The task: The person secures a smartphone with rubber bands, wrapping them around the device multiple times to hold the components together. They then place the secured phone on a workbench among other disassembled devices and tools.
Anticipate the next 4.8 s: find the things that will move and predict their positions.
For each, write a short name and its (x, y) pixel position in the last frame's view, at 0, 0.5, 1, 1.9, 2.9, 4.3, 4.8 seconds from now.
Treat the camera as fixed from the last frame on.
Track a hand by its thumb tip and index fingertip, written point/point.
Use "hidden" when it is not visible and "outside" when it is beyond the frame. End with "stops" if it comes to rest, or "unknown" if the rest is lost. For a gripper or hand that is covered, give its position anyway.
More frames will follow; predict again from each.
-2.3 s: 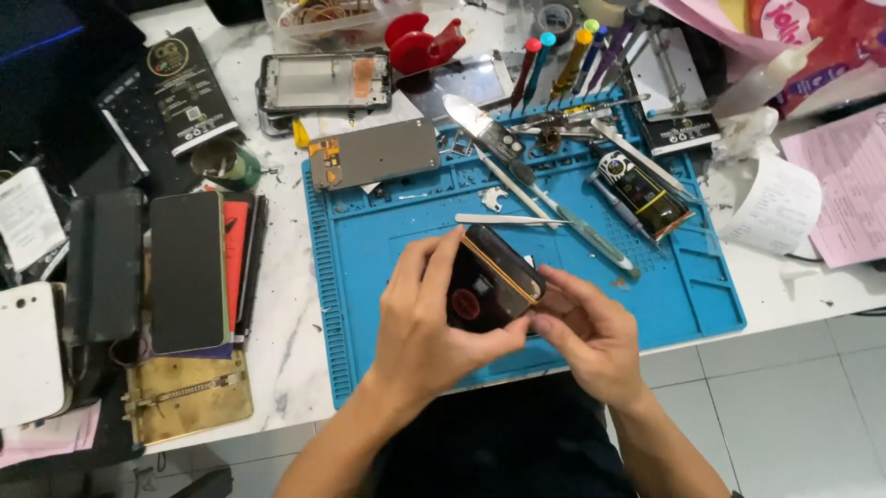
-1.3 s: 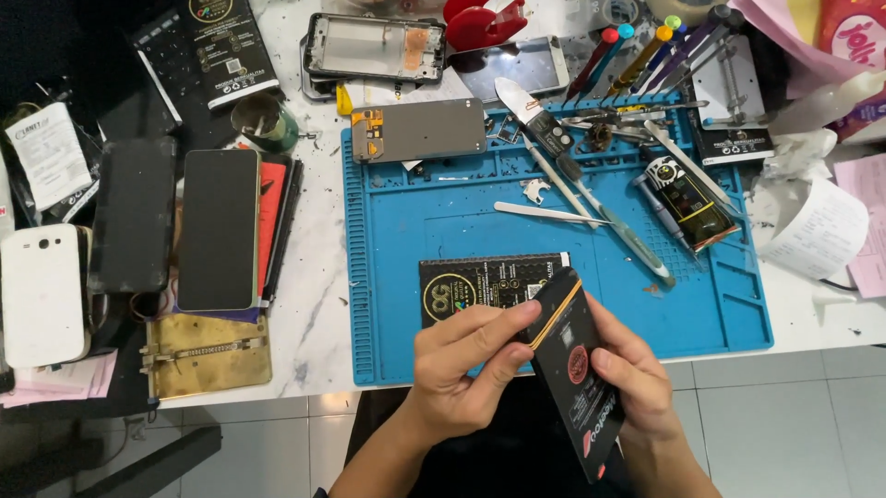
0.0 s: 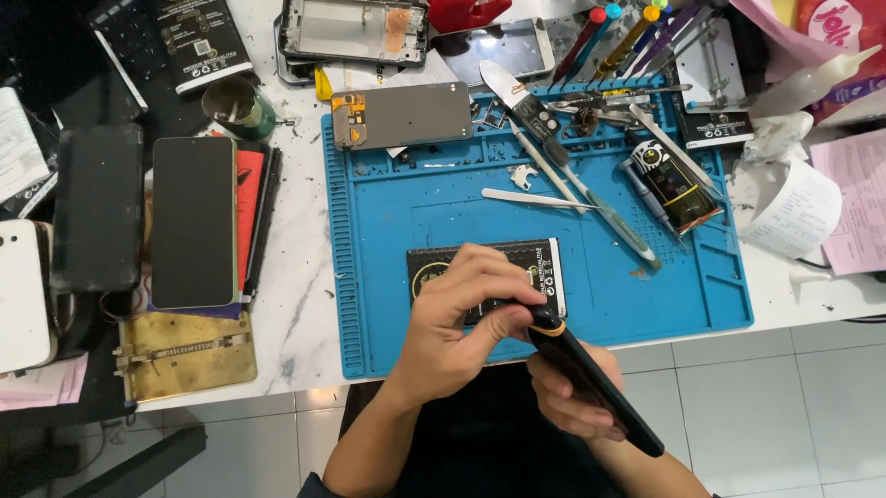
black smartphone: (588, 376) (533, 294) (407, 291) (367, 291) (466, 310) (468, 274) (507, 311)
yellow rubber band: hidden hidden hidden hidden (556, 194) (541, 291) (535, 273)
left hand: (531, 313)/(539, 300) (468, 329)/(476, 277) (370, 303)/(381, 276) (345, 283)/(360, 265) (456, 300)/(478, 287) (411, 302)/(403, 273) (448, 351)/(472, 317)
right hand: (568, 342)/(518, 330) (558, 300)/(558, 237) (409, 244)/(403, 207) outside (557, 242)/(559, 133) (610, 267)/(570, 209) (573, 297)/(518, 254)

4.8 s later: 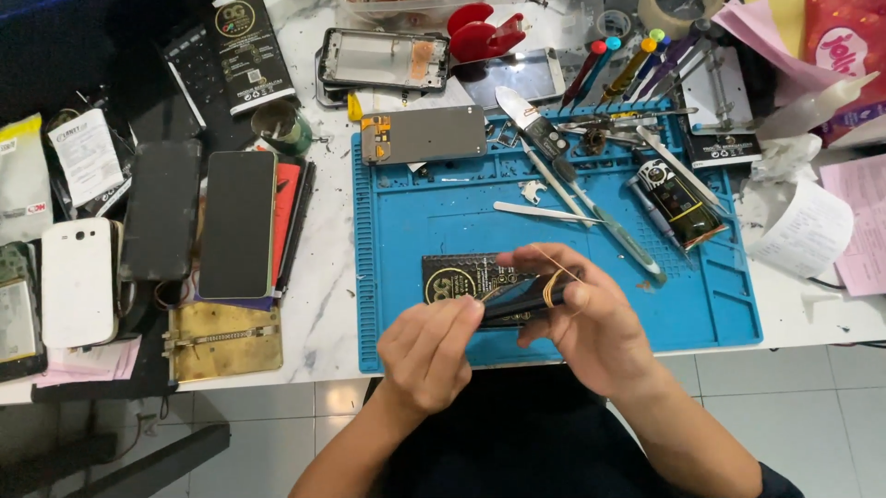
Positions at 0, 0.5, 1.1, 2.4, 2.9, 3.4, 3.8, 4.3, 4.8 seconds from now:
black smartphone: (507, 303) (501, 287) (490, 293) (504, 290) (504, 293) (495, 290) (474, 279) (483, 282) (481, 276)
yellow rubber band: (533, 270) (488, 308) (483, 298) (562, 270) (530, 280) (491, 299) (477, 270) (485, 280) (488, 278)
left hand: (453, 334)/(475, 306) (439, 305)/(473, 269) (472, 293)/(480, 250) (455, 304)/(476, 282) (468, 301)/(490, 287) (477, 308)/(469, 254) (454, 271)/(441, 251) (467, 273)/(438, 259) (460, 261)/(436, 269)
right hand: (565, 291)/(521, 256) (495, 316)/(528, 237) (514, 314)/(515, 233) (562, 309)/(538, 254) (505, 312)/(548, 249) (525, 311)/(520, 219) (544, 281)/(547, 261) (524, 299)/(533, 290) (525, 291)/(528, 288)

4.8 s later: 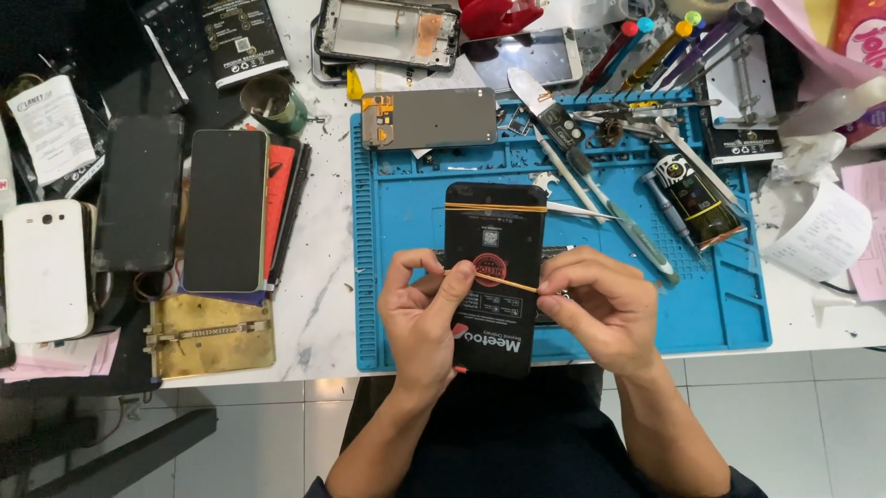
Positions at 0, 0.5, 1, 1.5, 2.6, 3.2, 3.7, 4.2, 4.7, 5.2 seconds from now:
black smartphone: (491, 279) (489, 265) (516, 267) (514, 256) (483, 316) (505, 302) (438, 316) (380, 230) (377, 228) (421, 287)
yellow rubber band: (498, 281) (500, 267) (516, 273) (517, 261) (478, 317) (493, 301) (436, 270) (387, 243) (384, 240) hidden
left hand: (469, 262)/(443, 270) (469, 264)/(441, 276) (504, 287)/(468, 285) (511, 265)/(472, 275) (423, 323)/(445, 287) (487, 380)/(408, 245) (480, 303)/(509, 234) (381, 184)/(411, 159) (379, 184)/(407, 163) (461, 291)/(477, 232)
right hand: (537, 295)/(541, 292) (514, 307)/(538, 259) (548, 294)/(568, 251) (544, 282)/(568, 239) (591, 318)/(594, 307) (605, 318)/(583, 314) (479, 320)/(442, 291) outside outside (594, 147)/(560, 78)

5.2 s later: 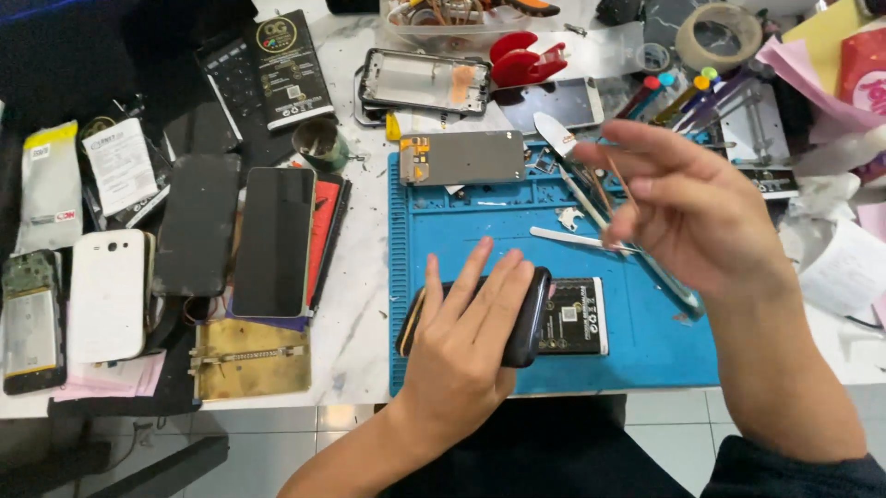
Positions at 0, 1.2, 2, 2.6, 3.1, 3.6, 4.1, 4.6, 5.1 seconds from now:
black smartphone: (473, 318) (505, 273) (519, 327) (493, 302) (492, 300) (490, 302) (501, 306) (510, 362) (514, 361)
yellow rubber band: hidden hidden (510, 299) (494, 284) (494, 284) (489, 283) (503, 326) (520, 381) (517, 381)
yellow rubber band: (619, 180) (565, 365) (606, 312) (573, 319) (567, 341) (563, 349) (599, 357) (589, 316) (575, 331)
left hand: (509, 323)/(529, 268) (500, 284)/(524, 228) (587, 322)/(589, 285) (567, 304)/(570, 277) (570, 306)/(570, 279) (565, 308)/(567, 279) (526, 314)/(530, 264) (534, 336)/(533, 287) (548, 322)/(538, 309)
right hand: (638, 192)/(606, 131) outside/(621, 477) (620, 328)/(589, 268) (561, 342)/(562, 284) (562, 347)/(564, 281) (560, 340)/(594, 291) (620, 341)/(622, 322) (539, 340)/(536, 278) (557, 285)/(546, 290)

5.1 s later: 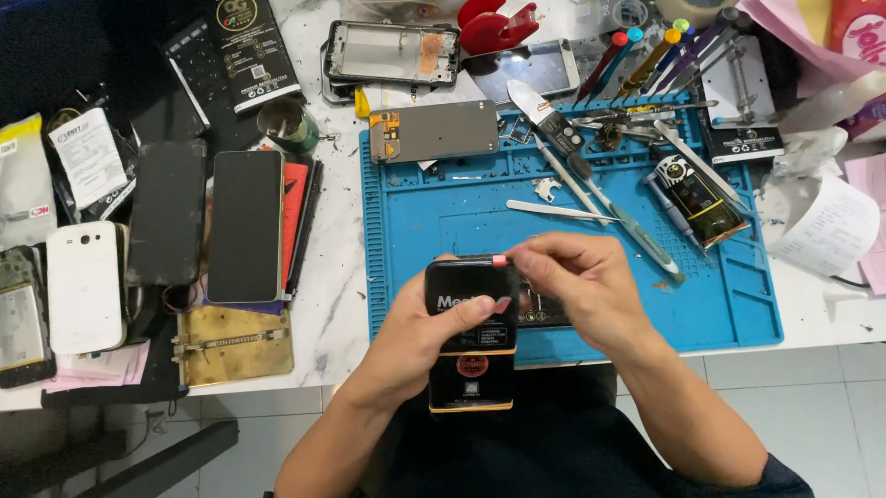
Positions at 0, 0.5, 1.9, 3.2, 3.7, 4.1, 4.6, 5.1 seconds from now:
black smartphone: (471, 333) (474, 342) (487, 309) (504, 347) (496, 369) (484, 367) (459, 339) (510, 338)
yellow rubber band: (473, 353) (475, 359) (494, 321) (507, 366) (497, 391) (494, 388) (463, 359) hidden
yellow rubber band: (534, 302) (586, 288) hidden (623, 316) (526, 317) (519, 326) (561, 295) (542, 312)
left hand: (499, 293)/(491, 281) (503, 300)/(505, 281) (496, 262)/(511, 242) (525, 313)/(541, 288) (547, 346)/(534, 339) (536, 345)/(549, 314) (473, 321)/(446, 318) (519, 347)/(509, 337)
right hand: (516, 256)/(506, 261) (585, 263)/(605, 239) (562, 318)/(540, 300) (615, 323)/(595, 278) (537, 369)/(505, 303) (534, 358)/(506, 295) (654, 248)/(675, 280) (552, 332)/(517, 290)

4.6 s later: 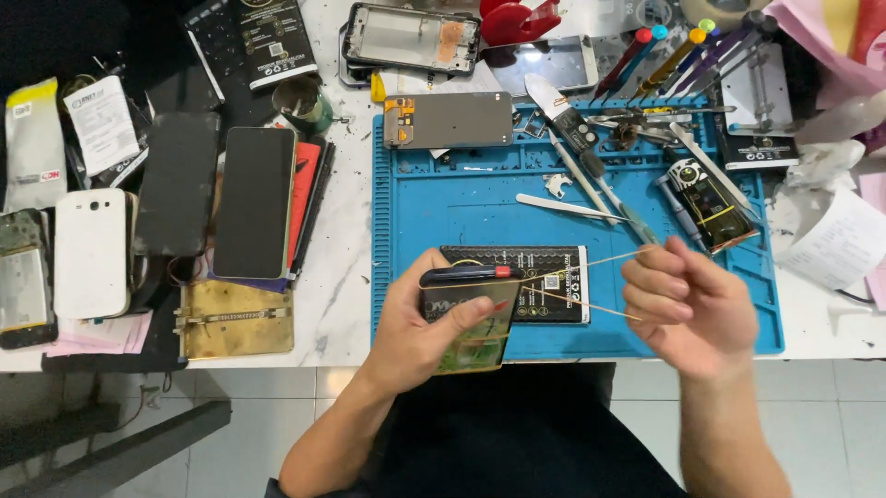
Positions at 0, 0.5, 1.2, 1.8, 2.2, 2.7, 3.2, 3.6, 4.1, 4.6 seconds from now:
black smartphone: (471, 321) (519, 324) (495, 347) (486, 350) (520, 342) (464, 345) (503, 309) (495, 322) (490, 317) (466, 301)
yellow rubber band: (473, 340) hidden hidden (494, 377) hidden hidden hidden (502, 343) (493, 333) (465, 304)
yellow rubber band: (574, 284) (553, 300) (515, 328) (547, 326) (600, 301) (538, 342) (506, 305) (505, 266) (503, 250) (443, 215)
left hand: (486, 303)/(458, 299) (528, 333)/(519, 323) (519, 348)/(496, 332) (503, 343)/(476, 329) (533, 349)/(533, 326) (501, 325)/(509, 348) (525, 321)/(518, 294) (536, 282)/(513, 277) (525, 279)/(522, 262) (446, 230)/(482, 234)
right hand: (669, 243)/(689, 276) (562, 320)/(529, 278) (571, 330)/(569, 331) (740, 275)/(702, 338) (598, 335)/(568, 267) (543, 362)/(535, 331) (551, 315)/(560, 296) (559, 274)/(557, 275) (563, 257)/(554, 264) (545, 338)/(514, 315)

